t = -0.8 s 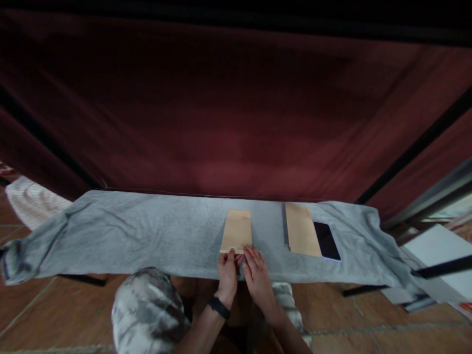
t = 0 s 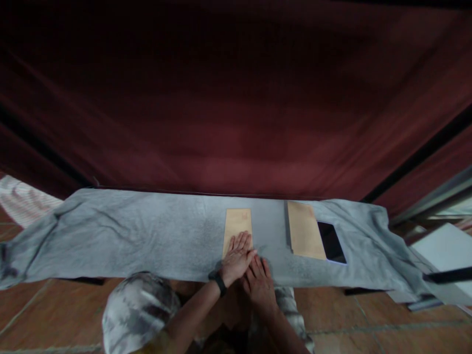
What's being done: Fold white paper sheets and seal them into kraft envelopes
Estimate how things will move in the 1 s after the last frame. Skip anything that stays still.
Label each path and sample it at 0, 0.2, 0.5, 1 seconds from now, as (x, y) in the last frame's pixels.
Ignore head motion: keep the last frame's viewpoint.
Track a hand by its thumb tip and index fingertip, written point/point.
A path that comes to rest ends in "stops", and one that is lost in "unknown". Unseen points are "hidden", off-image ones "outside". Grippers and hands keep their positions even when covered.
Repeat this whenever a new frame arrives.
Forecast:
left hand: (254, 252)/(251, 237) (255, 239)/(253, 224) unknown

